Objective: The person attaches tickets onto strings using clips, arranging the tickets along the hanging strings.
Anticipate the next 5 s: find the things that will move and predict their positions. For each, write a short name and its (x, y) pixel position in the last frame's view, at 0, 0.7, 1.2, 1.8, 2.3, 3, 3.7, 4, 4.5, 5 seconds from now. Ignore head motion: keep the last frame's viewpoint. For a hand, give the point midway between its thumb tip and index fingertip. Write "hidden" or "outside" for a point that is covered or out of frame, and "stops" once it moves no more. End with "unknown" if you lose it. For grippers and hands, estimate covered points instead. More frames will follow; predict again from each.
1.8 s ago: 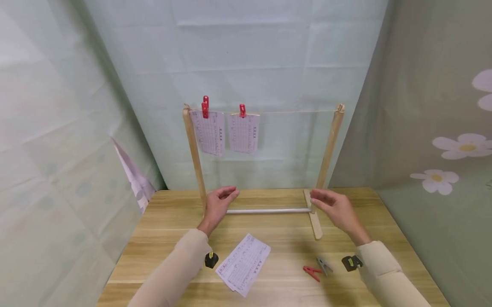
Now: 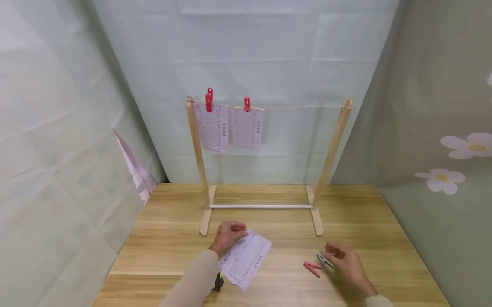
white paper ticket: (250, 261) (250, 261) (250, 261) (250, 261) (249, 258) (254, 246) (254, 222) (253, 212) (262, 199) (264, 185)
gray clothespin: (324, 262) (324, 262) (324, 262) (325, 262) (324, 255) (321, 235) (323, 210) (324, 202) (328, 184) (324, 168)
left hand: (238, 232) (243, 232) (245, 232) (245, 232) (241, 227) (239, 217) (240, 200) (240, 193) (244, 177) (244, 164)
right hand: (317, 251) (319, 262) (318, 266) (318, 267) (321, 260) (318, 238) (322, 212) (323, 203) (328, 184) (322, 168)

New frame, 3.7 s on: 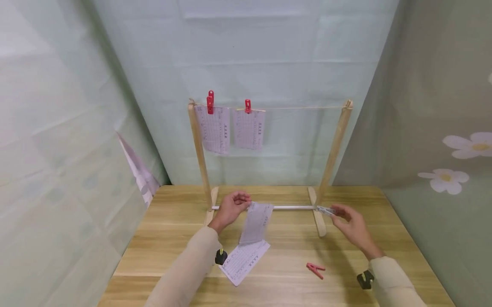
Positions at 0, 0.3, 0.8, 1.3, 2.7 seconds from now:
white paper ticket: (256, 223) (255, 214) (263, 200) (265, 186) (276, 156)
gray clothespin: (325, 211) (326, 203) (329, 184) (325, 168) (320, 123)
left hand: (242, 202) (242, 194) (246, 178) (246, 166) (255, 132)
right hand: (325, 213) (325, 204) (330, 185) (323, 169) (318, 120)

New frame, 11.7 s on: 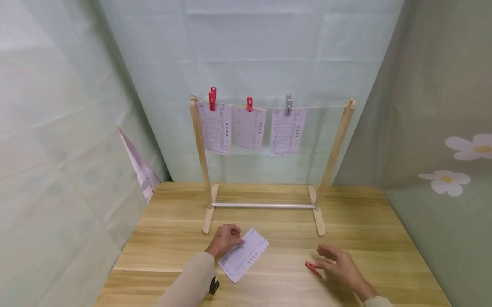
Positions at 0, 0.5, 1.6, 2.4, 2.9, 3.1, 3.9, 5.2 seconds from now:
white paper ticket: (244, 255) (244, 255) (244, 254) (245, 251) (245, 239) (248, 229) (254, 204) (275, 166)
red clothespin: (313, 268) (313, 268) (312, 266) (311, 257) (313, 246) (317, 235) (326, 203) (342, 146)
left hand: (234, 239) (234, 240) (232, 240) (236, 238) (236, 229) (236, 222) (238, 195) (255, 157)
right hand: (309, 256) (310, 266) (308, 268) (308, 259) (312, 246) (314, 235) (325, 203) (341, 144)

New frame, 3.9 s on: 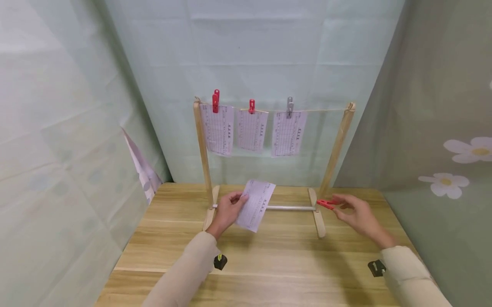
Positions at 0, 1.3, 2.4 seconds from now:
white paper ticket: (255, 205) (276, 167) (307, 142)
red clothespin: (327, 204) (342, 148) (348, 100)
left hand: (240, 196) (256, 158) (285, 132)
right hand: (326, 205) (342, 146) (347, 89)

